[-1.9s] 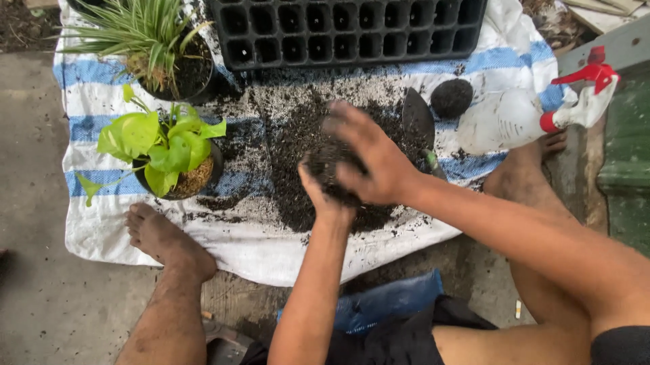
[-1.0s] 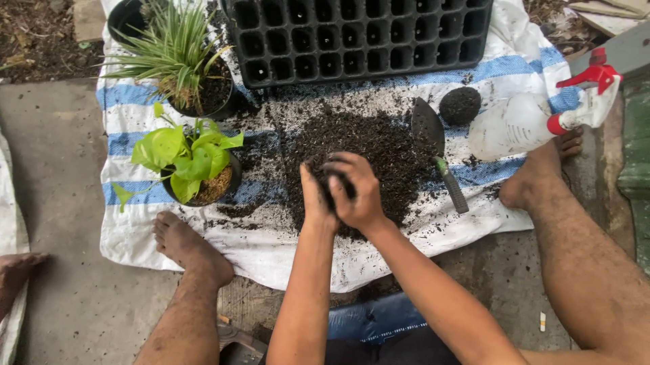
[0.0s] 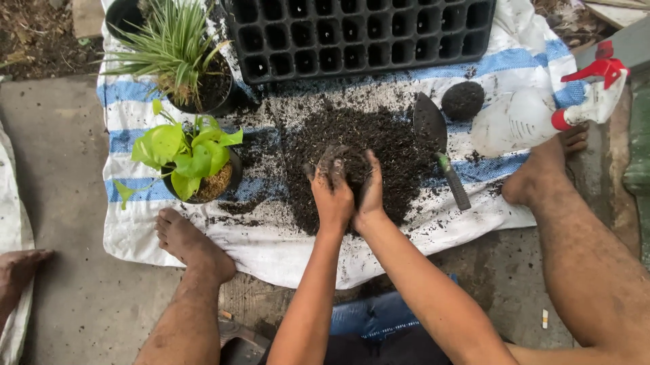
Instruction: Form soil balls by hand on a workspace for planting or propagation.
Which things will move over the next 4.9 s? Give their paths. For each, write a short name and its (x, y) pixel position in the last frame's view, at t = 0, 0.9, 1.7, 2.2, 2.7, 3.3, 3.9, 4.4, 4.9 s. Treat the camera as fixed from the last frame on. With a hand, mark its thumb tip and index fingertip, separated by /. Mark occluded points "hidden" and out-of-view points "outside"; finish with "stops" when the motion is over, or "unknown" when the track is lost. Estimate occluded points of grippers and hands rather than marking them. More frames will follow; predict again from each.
small dark soil ball: (347, 170) (346, 193) (345, 166) (336, 183) (342, 190) (342, 168) (340, 194) (364, 154) (332, 187)
left hand: (338, 159)/(340, 147) (330, 172)/(345, 179) (314, 156)/(336, 151) (319, 159)/(334, 163) (328, 174)/(341, 179) (322, 155)/(337, 156) (327, 177)/(335, 182) (327, 151)/(351, 144) (313, 164)/(329, 164)
right hand: (362, 157)/(354, 147) (340, 194)/(332, 193) (362, 148)/(342, 149) (323, 183)/(319, 170) (335, 188)/(328, 187) (359, 148)/(337, 141) (335, 188)/(323, 186) (396, 137)/(368, 134) (322, 190)/(314, 180)

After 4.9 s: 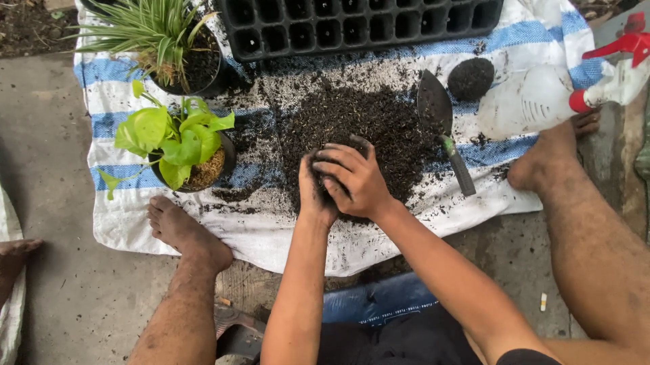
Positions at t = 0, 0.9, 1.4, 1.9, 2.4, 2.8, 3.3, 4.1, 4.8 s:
small dark soil ball: (334, 175) (349, 152) (332, 171) (340, 181) (334, 152) (338, 154) (341, 181) (349, 151) (341, 181)
left hand: (314, 150)/(331, 150) (354, 146)/(357, 135) (316, 143)/(331, 147) (325, 161)/(333, 168) (307, 139)/(330, 130) (310, 143)/(338, 136) (327, 155)/(340, 161) (313, 144)/(324, 144) (327, 156)/(339, 165)
right hand: (324, 180)/(316, 168) (367, 124)/(349, 123) (322, 169)/(316, 156) (335, 181)/(325, 176) (348, 122)/(352, 125) (348, 139)/(334, 135) (339, 178)/(327, 172) (370, 129)/(347, 129) (332, 185)/(325, 176)

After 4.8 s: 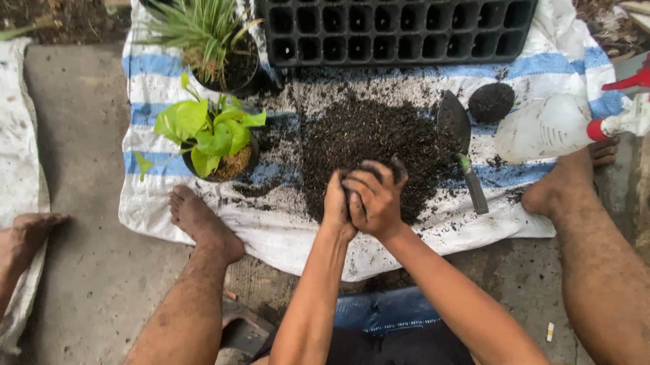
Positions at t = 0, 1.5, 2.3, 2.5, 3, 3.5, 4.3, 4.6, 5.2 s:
small dark soil ball: (360, 192) (355, 193) (358, 176) (360, 185) (361, 169) (356, 191) (355, 183) (357, 183) (344, 174)
left hand: (347, 167)/(358, 176) (343, 173)/(352, 181) (344, 150)/(358, 157) (346, 164)/(359, 172) (332, 146)/(367, 148) (343, 172)/(353, 179) (339, 155)/(356, 165) (327, 151)/(352, 159) (332, 149)/(344, 151)
right hand: (351, 194)/(345, 186) (347, 195)/(342, 193) (350, 169)/(346, 169) (353, 180)/(350, 183) (383, 138)/(353, 147) (349, 190)/(346, 187) (354, 180)/(345, 177) (362, 170)/(354, 173) (342, 169)/(337, 160)

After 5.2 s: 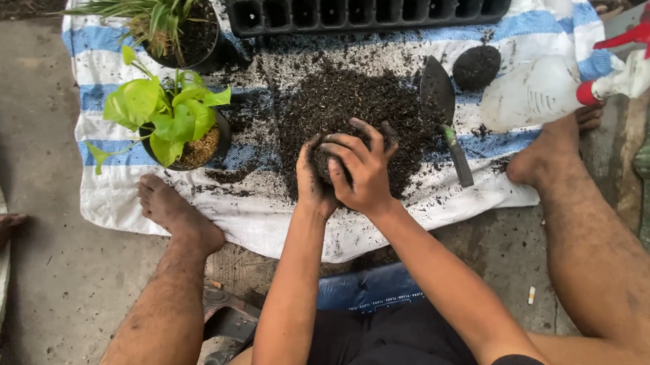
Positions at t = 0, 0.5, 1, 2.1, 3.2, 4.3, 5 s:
small dark soil ball: (333, 163) (338, 176) (328, 159) (439, 56) (415, 62) (372, 106) (320, 159)
left hand: (319, 136)/(332, 137) (323, 151)/(338, 155) (315, 133)/(334, 131) (308, 146)/(340, 140) (315, 166)/(304, 152) (325, 139)/(342, 131) (309, 137)/(325, 139)
right hand: (331, 158)/(325, 149) (339, 165)/(327, 164) (337, 145)/(321, 137) (426, 47)/(437, 39) (336, 154)/(338, 125) (365, 88)/(371, 88) (369, 127)/(372, 112)

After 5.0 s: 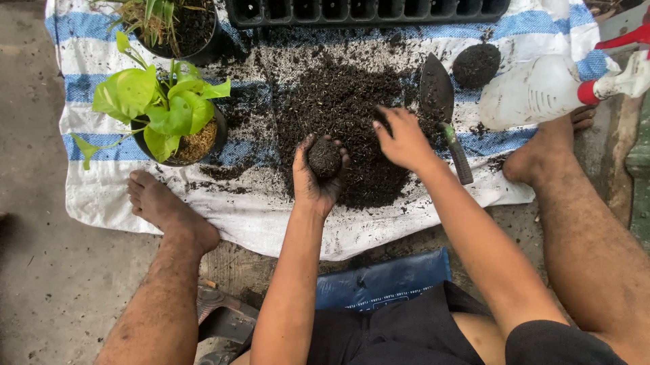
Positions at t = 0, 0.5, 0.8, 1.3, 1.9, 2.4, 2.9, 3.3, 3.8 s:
small dark soil ball: (324, 158) (326, 162) (322, 156) (319, 146) (318, 141) (336, 143) (334, 158) (330, 162) (339, 162)
left hand: (313, 136)/(329, 138) (310, 142)/(325, 142) (305, 136)/(321, 137) (297, 127)/(319, 130) (290, 119)/(315, 126) (308, 123)/(345, 125) (318, 132)/(339, 131) (307, 131)/(340, 135) (320, 133)/(337, 140)
right hand: (374, 126)/(375, 110) (394, 66)/(392, 34) (393, 73)/(398, 74) (379, 119)/(382, 121) (361, 124)/(365, 120) (330, 135)/(330, 120) (319, 152)/(319, 142) (331, 159)/(317, 153) (338, 163)/(327, 161)

